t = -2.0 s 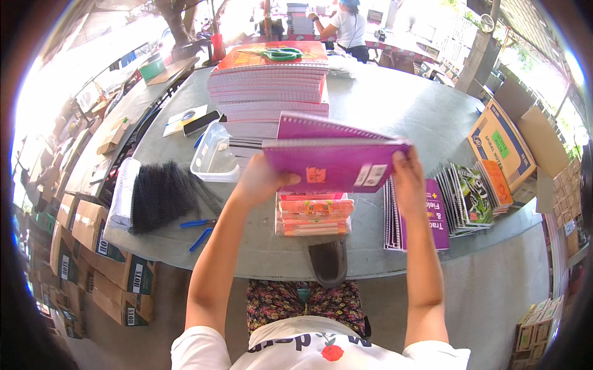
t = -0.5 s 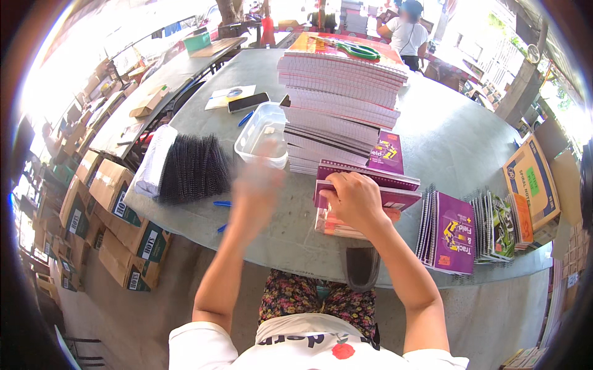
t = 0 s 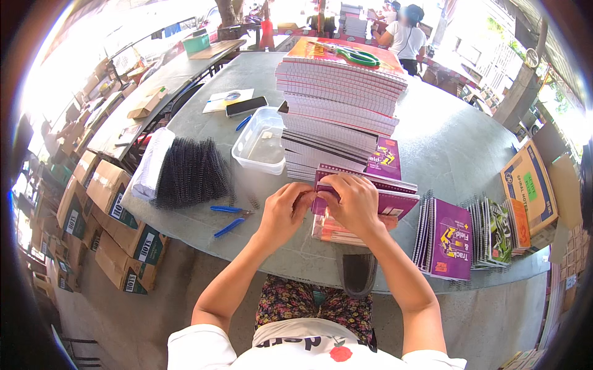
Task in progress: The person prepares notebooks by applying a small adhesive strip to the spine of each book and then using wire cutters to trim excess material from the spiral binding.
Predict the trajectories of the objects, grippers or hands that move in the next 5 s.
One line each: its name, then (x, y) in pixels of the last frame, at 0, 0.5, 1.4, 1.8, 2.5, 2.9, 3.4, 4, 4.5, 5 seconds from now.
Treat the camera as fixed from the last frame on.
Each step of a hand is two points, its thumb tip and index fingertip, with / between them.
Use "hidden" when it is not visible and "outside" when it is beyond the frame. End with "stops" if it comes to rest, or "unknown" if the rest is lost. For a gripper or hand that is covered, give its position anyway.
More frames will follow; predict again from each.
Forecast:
purple Track & Field notebook: (367, 203) (364, 205) (370, 200) (386, 202) (367, 206) (361, 206) (375, 204) (368, 203) (383, 198) (390, 198)
black rubber pad: (359, 274) (359, 274) (359, 274) (359, 278) (308, 213) (316, 231) (330, 201) (334, 243) (353, 224) (373, 223)
black spiral coil: (281, 231) (274, 246) (285, 182) (290, 203) (282, 191) (291, 190) (321, 187) (342, 192) (363, 187) (374, 189)
left hand: (310, 196)/(309, 189) (314, 197)/(311, 195) (288, 194)/(288, 185) (359, 275)/(364, 248) (293, 208)/(302, 184) (299, 219)/(309, 199) (308, 200)/(322, 184) (316, 220)/(338, 213) (337, 218)/(354, 206) (364, 214)/(374, 200)
right hand: (321, 193)/(326, 180) (323, 195)/(324, 187) (309, 190)/(313, 184) (306, 187)/(308, 181) (351, 200)/(352, 196) (343, 200)/(343, 197) (352, 206)/(347, 191) (376, 205)/(375, 198) (383, 207)/(382, 201) (411, 193)/(383, 198)

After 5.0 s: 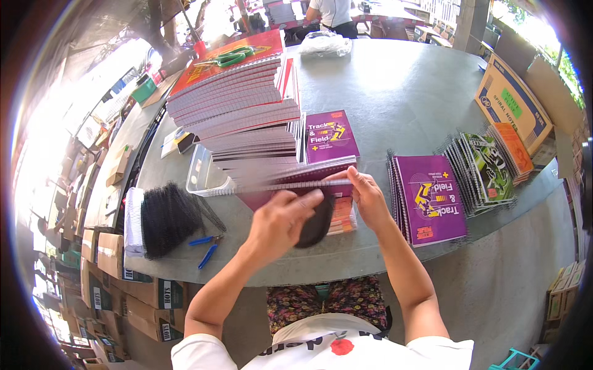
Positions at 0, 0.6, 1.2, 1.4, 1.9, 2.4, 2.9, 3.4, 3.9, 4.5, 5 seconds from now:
purple Track & Field notebook: (296, 194) (295, 204) (295, 201) (287, 208) (277, 196) (426, 191) (431, 190) stops
purple Track & Field notebook: (301, 177) (301, 177) (301, 177) (301, 177) (301, 177) (301, 177) (296, 193) (295, 196) (296, 201) (295, 200) (290, 199)
black rubber pad: (313, 217) (338, 265) (322, 267) stops
black spiral coil: (285, 187) (279, 200) (290, 189) (282, 197) (280, 177) (399, 196) (404, 195) stops
black spiral coil: hidden hidden hidden hidden hidden hidden hidden (167, 190) (194, 199) (239, 212) (234, 203)
left hand: (303, 209)/(309, 191) (331, 250)/(337, 236) (349, 192)/(349, 182) (349, 197)/(345, 191) (228, 262)/(221, 248) (251, 249)/(247, 233) (230, 207)/(216, 214) (178, 213)/(178, 218) (222, 219)/(222, 209) (254, 208)/(255, 214) (232, 205)/(228, 199)
right hand: (352, 167)/(325, 183) (328, 194)/(320, 188) (344, 196)/(340, 191) (347, 195)/(341, 186) (293, 186)/(299, 177) (404, 175)/(409, 162) (349, 151)/(345, 153) (266, 192)/(263, 176) (258, 210)/(265, 201) (259, 208)/(257, 197) (255, 195)/(258, 187)

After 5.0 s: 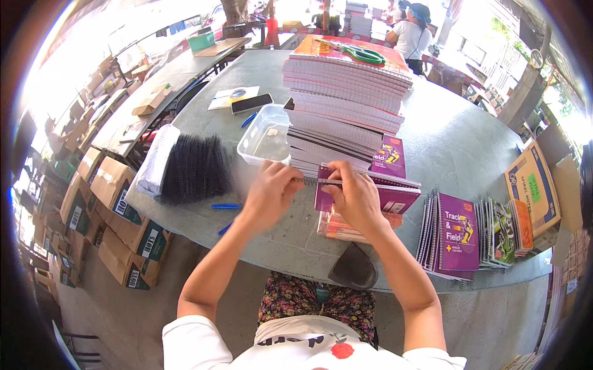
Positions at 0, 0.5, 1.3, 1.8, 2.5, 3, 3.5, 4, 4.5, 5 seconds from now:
purple Track & Field notebook: (368, 197) (371, 196) (371, 196) (366, 195) (373, 202) (377, 199) (380, 199) (403, 201) (365, 199) (363, 201)
black rubber pad: (353, 268) (353, 268) (327, 213) (321, 204) (344, 183) (355, 185) (367, 186) (388, 202) (379, 255) (367, 268)
black spiral coil: (301, 181) (292, 181) (301, 183) (311, 180) (361, 194) (371, 189) (379, 191) (368, 186) (349, 188) (346, 188)
left hand: (298, 182)/(296, 174) (350, 252)/(347, 231) (315, 204)/(316, 183) (312, 205)/(319, 188) (324, 175)/(325, 155) (337, 175)/(340, 158) (344, 172)/(337, 151) (370, 188)/(377, 171) (377, 241)/(387, 229) (378, 201)/(378, 191)
right hand: (325, 182)/(330, 176) (358, 187)/(366, 185) (364, 198)/(362, 192) (354, 194)/(353, 189) (391, 209)/(390, 202) (393, 200)/(389, 196) (390, 200)/(385, 195) (406, 192)/(403, 208) (391, 200)/(382, 198) (389, 206)/(392, 199)

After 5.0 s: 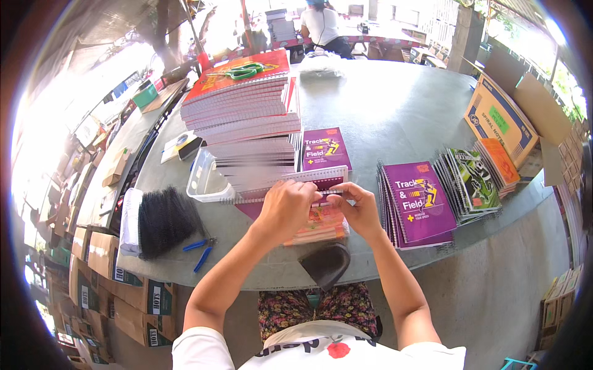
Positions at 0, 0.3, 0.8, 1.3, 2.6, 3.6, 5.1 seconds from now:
purple Track & Field notebook: (289, 205) (290, 206) (291, 206) (292, 207) (408, 143) (428, 200) (417, 201)
purple Track & Field notebook: (296, 179) (296, 179) (296, 179) (296, 179) (296, 179) (296, 179) (304, 200)
black spiral coil: (278, 197) (279, 198) (277, 199) (278, 201) (440, 108) (400, 200) (390, 202)
left hand: (313, 199)/(310, 189) (321, 196)/(314, 189) (319, 200)/(314, 193) (320, 199)/(316, 185) (378, 185)/(367, 135) (338, 219)/(336, 203) (252, 201)/(249, 201)
right hand: (328, 200)/(330, 192) (332, 200)/(333, 190) (334, 201)/(333, 189) (338, 197)/(333, 193) (479, 140)/(473, 122) (448, 203)/(453, 184) (264, 201)/(263, 195)

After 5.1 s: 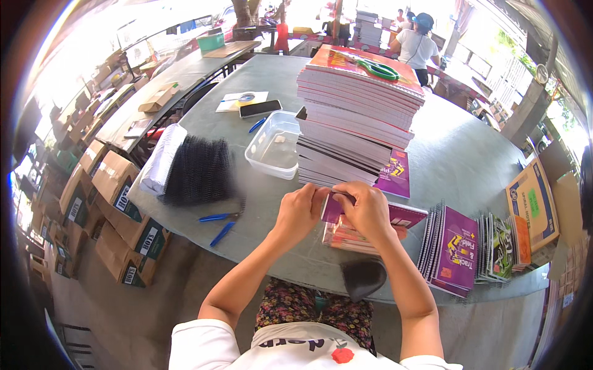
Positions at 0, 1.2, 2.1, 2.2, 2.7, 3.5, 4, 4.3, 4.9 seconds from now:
purple Track & Field notebook: (372, 213) (365, 209) (370, 209) (373, 213) (378, 212) (400, 215) (408, 217) (416, 219) (394, 212)
black rubber pad: (363, 277) (348, 246) (329, 219) (327, 223) (342, 210) (355, 213) (369, 214) (373, 205) (384, 250)
black spiral coil: (310, 190) (277, 202) (320, 190) (327, 194) (359, 199) (381, 207) (394, 210) (400, 210) (374, 197)
left hand: (323, 194)/(319, 192) (337, 242)/(338, 222) (314, 207)/(321, 196) (317, 213)/(326, 203) (330, 199)/(336, 184) (356, 222)/(365, 210) (365, 213)/(369, 201) (375, 217)/(383, 208) (383, 241)/(390, 229)
right hand: (335, 198)/(335, 192) (359, 195)/(363, 186) (364, 208)/(364, 204) (365, 207)/(365, 203) (369, 210)/(369, 200) (391, 219)/(390, 212) (392, 219)/(390, 212) (404, 215)/(391, 210) (404, 213)/(391, 214)

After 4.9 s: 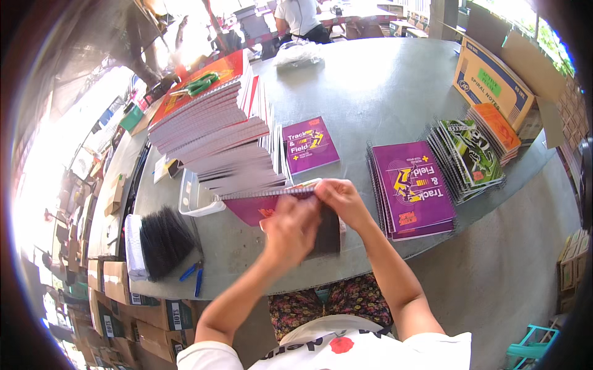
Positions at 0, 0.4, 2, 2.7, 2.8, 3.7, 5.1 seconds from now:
purple Track & Field notebook: (273, 204) (267, 213) (405, 187) stops
purple Track & Field notebook: (309, 145) (309, 145) (310, 144) (328, 79) (343, 91) (273, 201) (270, 209)
black rubber pad: (322, 231) (326, 264) stops
black spiral coil: (267, 193) (259, 203) (383, 184) stops
left hand: (314, 223)/(313, 209) (319, 198)/(319, 184) (261, 261)/(251, 250) (253, 263)/(240, 253) (257, 261)/(239, 249) (261, 207)/(249, 193) (239, 242)/(236, 220)
right hand: (315, 187)/(308, 193) (314, 198)/(307, 192) (321, 149)/(333, 138) (353, 93)/(350, 96) (376, 102)/(370, 105) (301, 189)/(315, 166) (242, 209)/(237, 206)

